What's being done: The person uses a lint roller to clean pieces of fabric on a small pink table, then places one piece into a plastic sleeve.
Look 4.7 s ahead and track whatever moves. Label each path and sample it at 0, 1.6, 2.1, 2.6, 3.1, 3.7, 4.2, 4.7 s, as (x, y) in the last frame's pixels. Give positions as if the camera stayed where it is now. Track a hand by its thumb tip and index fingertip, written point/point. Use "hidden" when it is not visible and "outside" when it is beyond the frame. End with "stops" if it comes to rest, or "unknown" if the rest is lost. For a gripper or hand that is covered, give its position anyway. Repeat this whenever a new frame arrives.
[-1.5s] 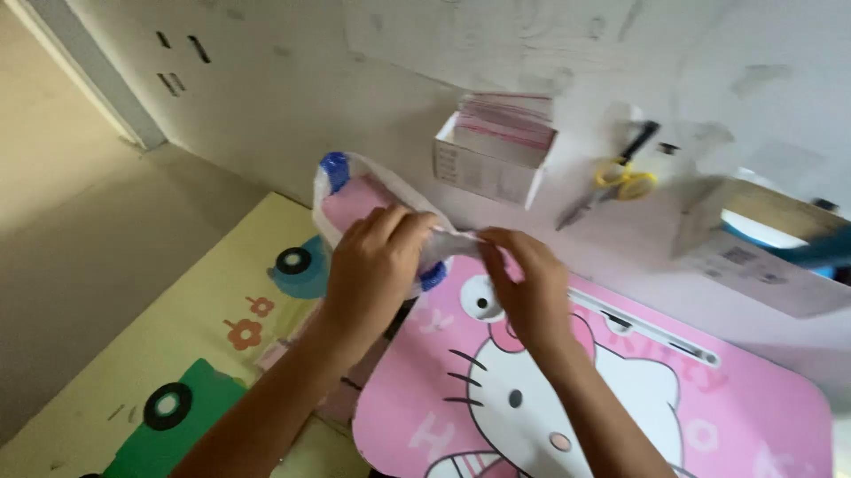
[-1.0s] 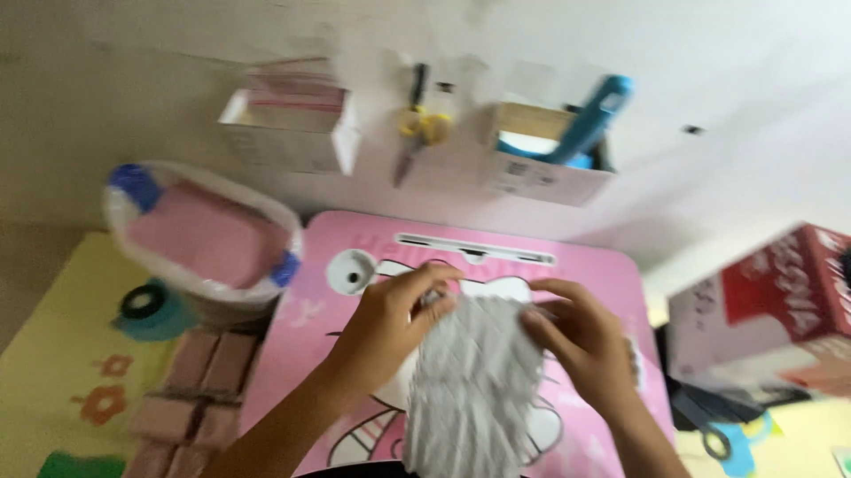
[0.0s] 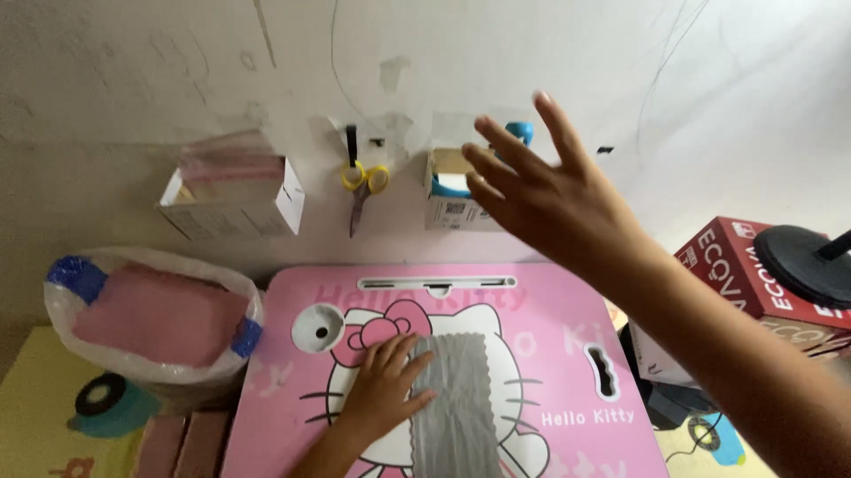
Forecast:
blue-handled lint roller: (465, 186) (493, 463) (436, 358) (484, 472) (462, 332) outside (437, 426) (486, 469)
left hand: (434, 392)/(431, 353) (420, 372)/(423, 349) (384, 348)/(392, 326) (417, 378)/(414, 344) (410, 369)/(409, 343) (413, 369)/(407, 348) (398, 357)/(400, 345) (408, 366)/(401, 348)
right hand: (506, 187)/(472, 178) outside (463, 395)/(447, 381) outside (470, 369)/(457, 363) outside (478, 449)/(465, 464) outside

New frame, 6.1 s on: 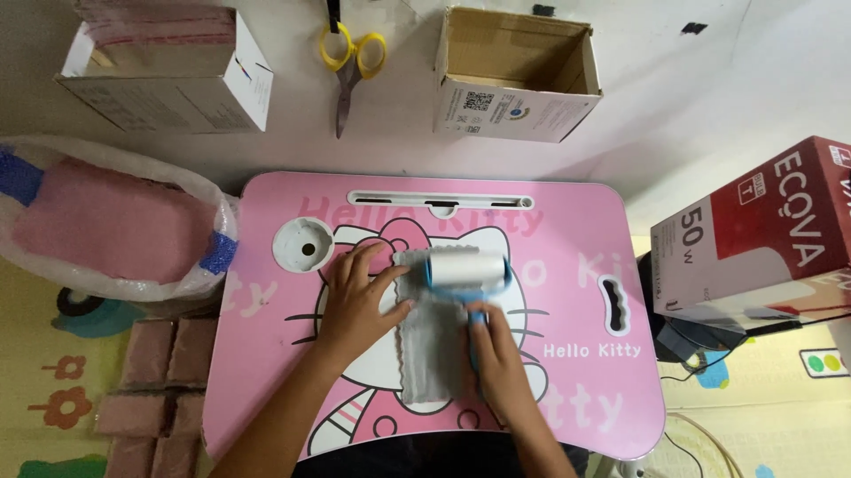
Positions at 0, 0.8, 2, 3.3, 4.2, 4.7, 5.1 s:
blue-handled lint roller: (469, 285) hidden hidden (544, 368) (528, 48) (470, 72) (521, 76)
left hand: (410, 301)/(404, 269) (407, 297)/(403, 271) (398, 288)/(401, 267) stops

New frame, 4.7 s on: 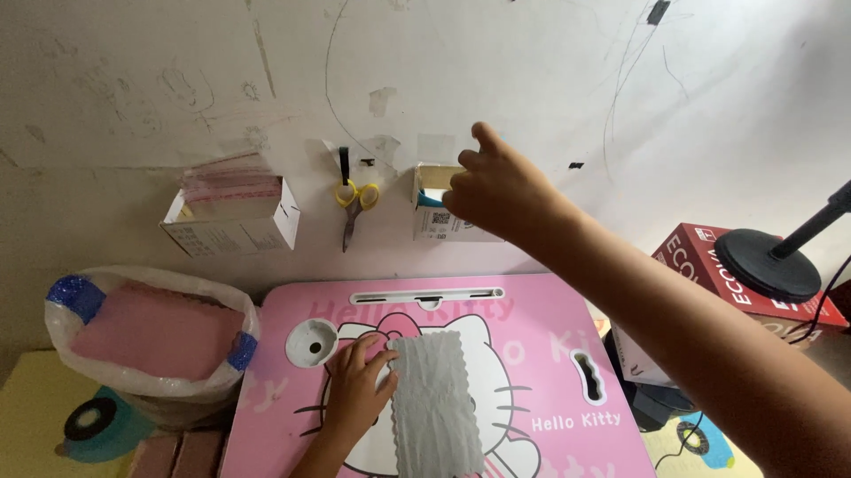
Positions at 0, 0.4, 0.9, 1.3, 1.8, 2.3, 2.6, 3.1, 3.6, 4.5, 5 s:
gray and pink scalloped cloth: (433, 405) (433, 405) (433, 405) (435, 403) (452, 394) (462, 391) (465, 401) (465, 410) stops
blue-handled lint roller: (439, 202) (473, 202) stops
left hand: (395, 374)/(396, 355) (396, 373)/(394, 343) (392, 366)/(390, 336) (398, 348)/(395, 341) (412, 341)/(417, 335) (424, 362)/(427, 356) (426, 426)/(433, 415) (426, 438)/(432, 442) (413, 450)/(432, 447) (421, 411)/(429, 376) (439, 443)/(434, 374)
right hand: (490, 173)/(488, 214) (454, 238)/(409, 249) (462, 357)/(452, 330) (461, 350)/(457, 334) (474, 337)/(470, 312) (495, 347)/(495, 336) (509, 417)/(501, 405) (514, 436)/(499, 417) (525, 450)/(499, 424) outside/(439, 462) (497, 243)/(461, 229)

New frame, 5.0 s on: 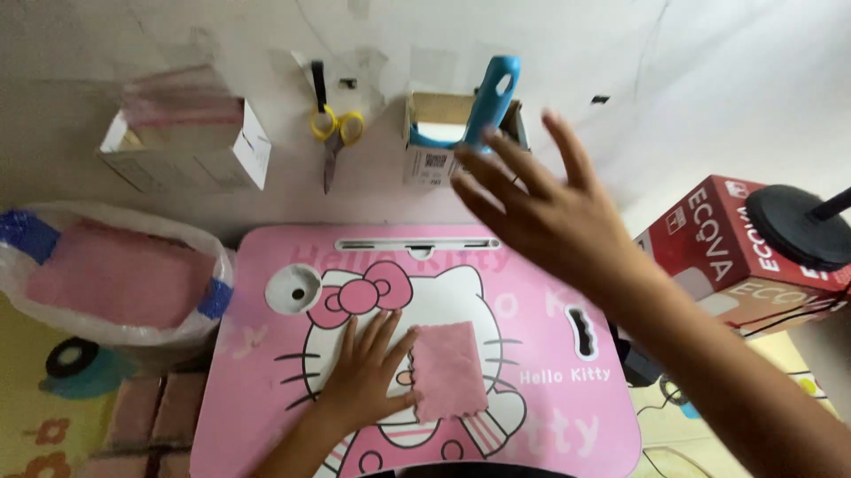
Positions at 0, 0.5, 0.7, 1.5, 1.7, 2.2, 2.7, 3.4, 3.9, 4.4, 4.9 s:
blue-handled lint roller: (465, 141) (446, 134) (462, 97) (511, 402) (500, 422) (466, 338) (506, 424) (456, 378) (486, 400) (473, 402) (463, 387)
left hand: (421, 397)/(418, 330) (420, 389)/(414, 331) (418, 389)/(414, 330) (424, 397)/(418, 328) (422, 396)/(418, 328) (419, 395)/(415, 332) (419, 398)/(417, 328) (398, 359)/(408, 325) (412, 381)/(416, 330) (413, 378)/(414, 330) (417, 405)/(408, 319)
right hand: (494, 194)/(451, 177) (497, 95)/(497, 142) (497, 75)/(498, 90) (561, 450)/(539, 424) (537, 476)/(523, 445) (487, 381)/(477, 353) (551, 457)/(529, 435) (495, 403)/(476, 384) (537, 408)/(510, 399) (518, 413)/(494, 408) (497, 421)/(480, 399)

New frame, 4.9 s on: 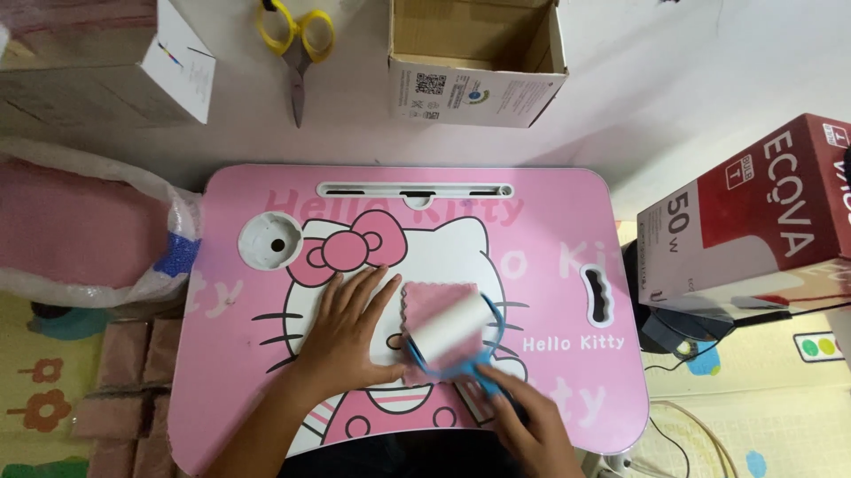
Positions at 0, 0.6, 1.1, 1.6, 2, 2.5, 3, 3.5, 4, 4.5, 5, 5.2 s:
blue-handled lint roller: (460, 345) (473, 374) (471, 312) (519, 368) (461, 357) (468, 369) (475, 348) (498, 374) (444, 370) (504, 386) (427, 368) (453, 377)
left hand: (408, 368)/(399, 279) (409, 368)/(408, 292) (411, 368)/(408, 299) (410, 375)/(410, 299) (409, 380)/(407, 291) (403, 357)/(414, 304) (411, 379)/(414, 303) (409, 382)/(412, 303) (396, 343)/(405, 294) (406, 361)/(410, 302) (384, 327)/(403, 295) (402, 348)/(408, 303)
right hand: (493, 393)/(477, 366) (498, 434)/(484, 407) (472, 365)/(462, 343) (533, 429)/(522, 409) (496, 400)/(475, 389) (497, 420)/(479, 405) (489, 408)/(476, 379) (533, 421)/(514, 403) (502, 386)/(470, 389) (560, 405)/(532, 408) (485, 388)/(453, 389) (507, 401)/(477, 401)

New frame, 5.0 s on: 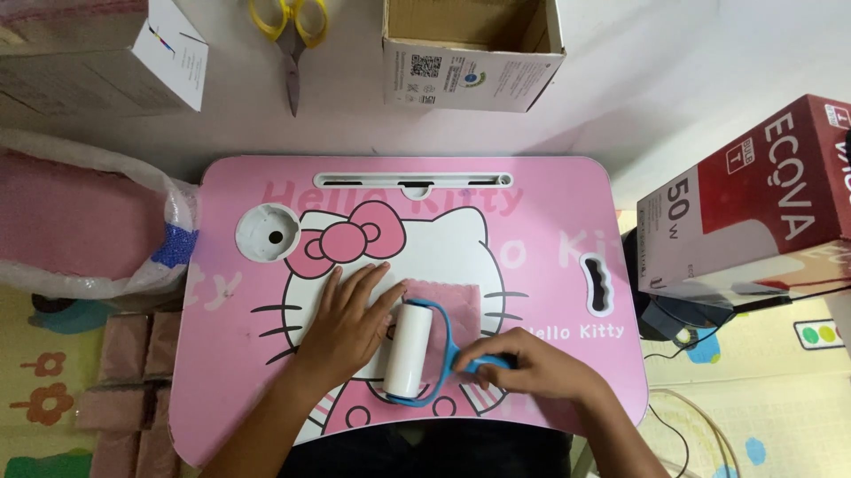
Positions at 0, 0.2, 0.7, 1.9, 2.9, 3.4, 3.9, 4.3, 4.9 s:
gray and pink scalloped cloth: (443, 329) (443, 329) (443, 329) (443, 329) (443, 329) (450, 350) (432, 348) (468, 287) (407, 293)
blue-handled lint roller: (429, 355) (456, 363) (466, 365) (472, 335) (517, 390) (546, 323) (541, 320) (564, 320) (487, 351)
left hand: (387, 315)/(405, 283) (404, 336)/(410, 291) (407, 347)/(396, 273) (409, 374)/(410, 299) (411, 345)/(417, 298) (455, 330)/(492, 328) (447, 329)/(462, 318) (435, 295)/(437, 295) (343, 302)/(370, 286)
right hand: (487, 374)/(455, 375) (510, 387)/(480, 387) (501, 410)/(480, 392) (471, 394)/(467, 361) (532, 462)/(526, 427) (551, 383)/(545, 354) (548, 382)/(542, 353) (568, 380)/(567, 351) (524, 403)/(509, 386)

